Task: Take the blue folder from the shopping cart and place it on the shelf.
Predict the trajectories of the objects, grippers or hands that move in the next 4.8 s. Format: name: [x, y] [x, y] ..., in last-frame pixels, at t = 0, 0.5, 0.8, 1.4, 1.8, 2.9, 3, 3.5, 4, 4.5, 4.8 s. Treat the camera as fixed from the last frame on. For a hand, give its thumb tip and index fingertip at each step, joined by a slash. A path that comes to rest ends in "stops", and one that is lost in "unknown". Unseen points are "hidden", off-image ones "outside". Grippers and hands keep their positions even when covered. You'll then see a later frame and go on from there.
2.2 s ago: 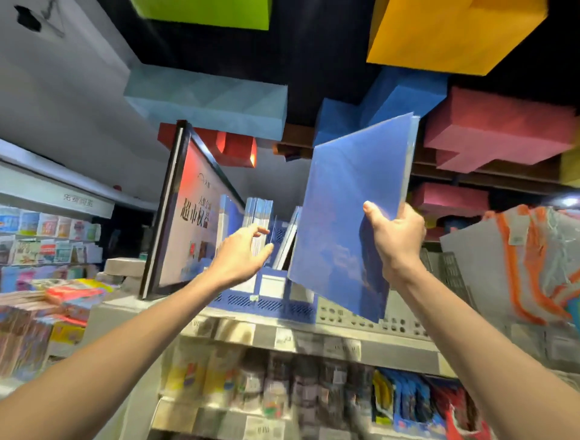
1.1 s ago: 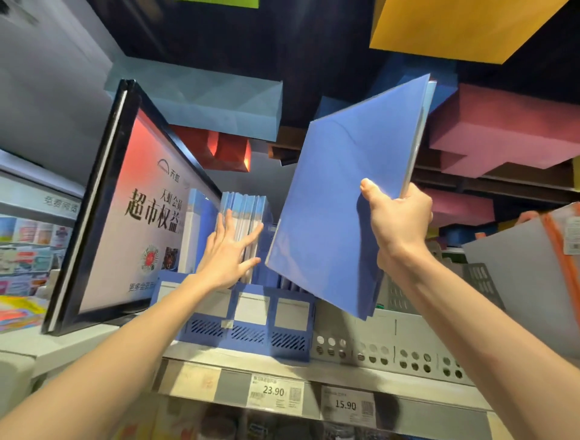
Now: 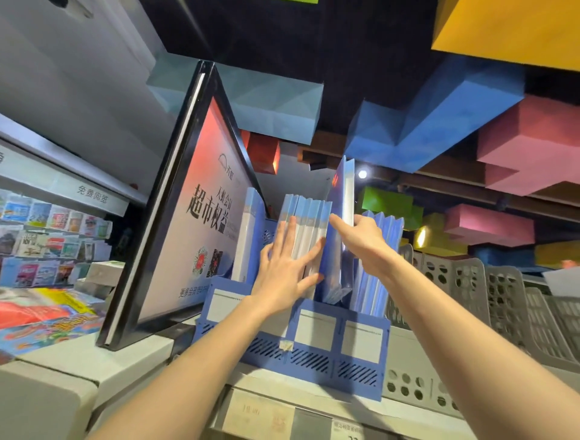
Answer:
blue folders: [341, 231] [350, 234] [341, 227] [333, 228] [335, 238] [333, 252] [333, 252] [333, 252] hidden hidden hidden
left hand: [319, 272]/[321, 235] [348, 256]/[330, 244] [337, 276]/[326, 241] [325, 285]/[323, 241] [325, 285]/[323, 242] [310, 271]/[310, 268] [308, 278]/[307, 281] unknown
right hand: [333, 212]/[338, 227] [355, 254]/[344, 266] [348, 250]/[343, 261] [330, 271]/[334, 261] [332, 289]/[331, 289] [349, 289]/[339, 294] [353, 296]/[343, 303] unknown

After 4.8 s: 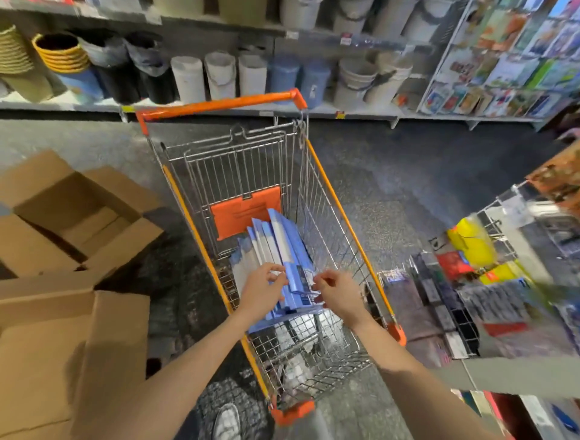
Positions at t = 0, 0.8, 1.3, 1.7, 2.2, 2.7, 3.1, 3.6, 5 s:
blue folders: [288, 254] [295, 243] [301, 239] [301, 245] [301, 251] [298, 254] [304, 260] [381, 275] hidden
left hand: [285, 270]/[287, 269] [291, 248]/[285, 252] [291, 246]/[276, 246] [294, 232]/[280, 237] [303, 237]/[285, 236] [302, 242]/[292, 233] [306, 247]/[307, 236] [387, 273]/[386, 242] unknown
right hand: [322, 282]/[317, 285] [314, 252]/[311, 257] [303, 258]/[308, 251] [304, 255]/[309, 250] [309, 261]/[308, 265] [299, 215]/[304, 217] [304, 213]/[303, 205] [392, 228]/[383, 223] unknown

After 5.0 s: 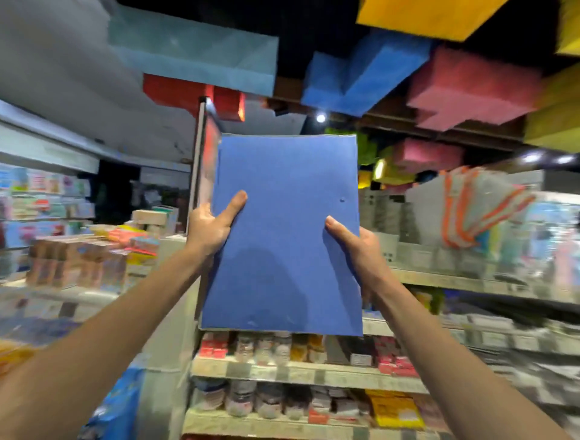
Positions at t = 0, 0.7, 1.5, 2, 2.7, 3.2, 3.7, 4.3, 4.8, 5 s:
blue folders: [283, 234] [401, 193] [338, 180] [329, 180] [324, 191] [322, 198] [323, 198] [361, 212] hidden hidden
left hand: [245, 198]/[241, 203] [346, 210]/[338, 201] [314, 203]/[316, 187] [312, 202]/[314, 186] [311, 201]/[314, 186] [312, 201]/[313, 187] [312, 208]/[311, 195] [278, 280]/[274, 282] outside outside
right hand: [326, 224]/[319, 226] [412, 184]/[414, 193] [340, 174]/[344, 180] [327, 178]/[330, 184] [321, 193]/[323, 197] [315, 204]/[318, 212] [317, 210]/[315, 205] [302, 274]/[295, 281] outside outside

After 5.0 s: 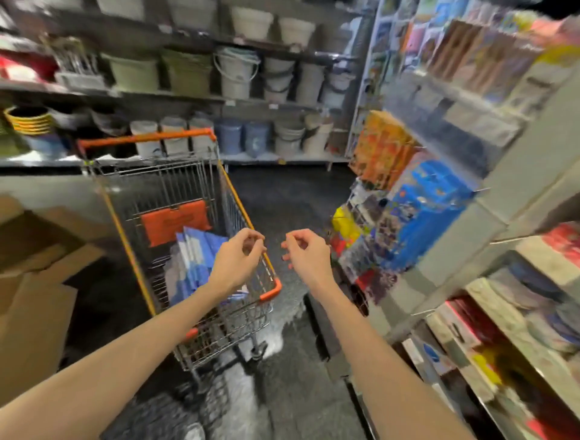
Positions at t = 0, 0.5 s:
left hand: [262, 243]/[264, 244] [193, 239]/[194, 244]
right hand: [287, 238]/[284, 244] [225, 241]/[220, 243]

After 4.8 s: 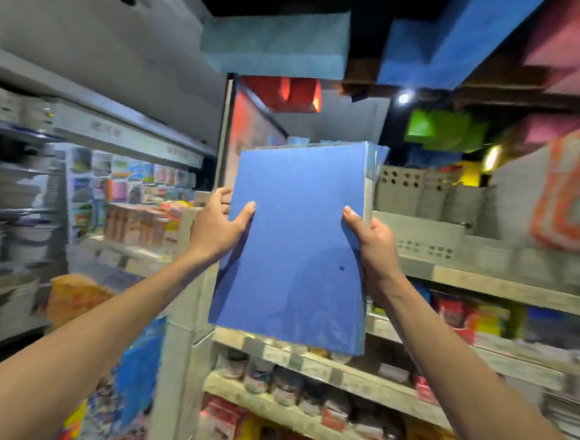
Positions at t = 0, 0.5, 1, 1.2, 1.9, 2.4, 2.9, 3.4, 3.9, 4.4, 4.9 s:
blue folders: [295, 247] [449, 195] [417, 155] [396, 153] [375, 169] [374, 168] [373, 165] [370, 175] stops
left hand: [255, 204]/[237, 195] [372, 196]/[372, 176] [369, 181]/[373, 161] [363, 177]/[367, 160] [363, 184]/[363, 165] [369, 195]/[366, 164] [366, 199]/[366, 163] [365, 201]/[366, 167] [365, 200]/[367, 168] [361, 194]/[362, 176] [234, 281]/[228, 288]
right hand: [342, 213]/[335, 222] [484, 164]/[491, 178] [435, 130]/[441, 139] [409, 128]/[414, 137] [376, 145]/[377, 158] [374, 173]/[375, 173] [373, 184]/[369, 176] [372, 185]/[367, 187] [370, 188]/[372, 182] [373, 192]/[372, 194] [255, 278]/[250, 288]

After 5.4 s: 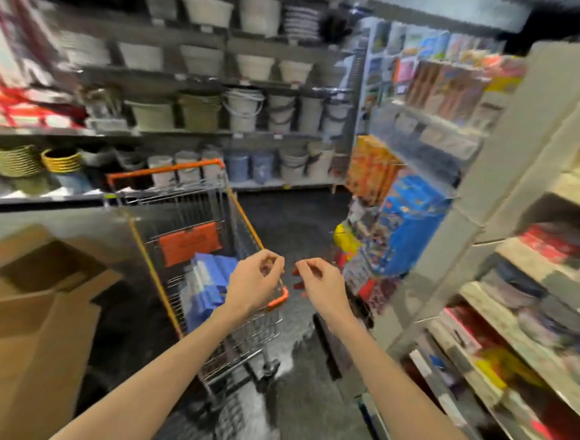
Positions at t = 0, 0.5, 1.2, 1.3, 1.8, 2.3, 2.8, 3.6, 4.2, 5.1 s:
blue folders: [216, 279] [216, 279] [216, 279] [216, 279] [229, 273] [233, 265] [234, 265] [224, 243] [218, 174] outside
left hand: [283, 259]/[281, 268] [206, 260]/[207, 263] [212, 265]/[205, 268] [213, 268]/[205, 272] [206, 263]/[217, 268] [207, 272]/[195, 280] [211, 252]/[220, 259] [210, 234]/[210, 245] [192, 161]/[181, 175] outside
right hand: [297, 263]/[293, 270] [228, 258]/[224, 264] [228, 259]/[227, 266] [230, 259]/[229, 267] [222, 260]/[227, 265] [226, 257]/[226, 260] [225, 251]/[230, 259] [224, 221]/[232, 231] [227, 147]/[223, 155] unknown

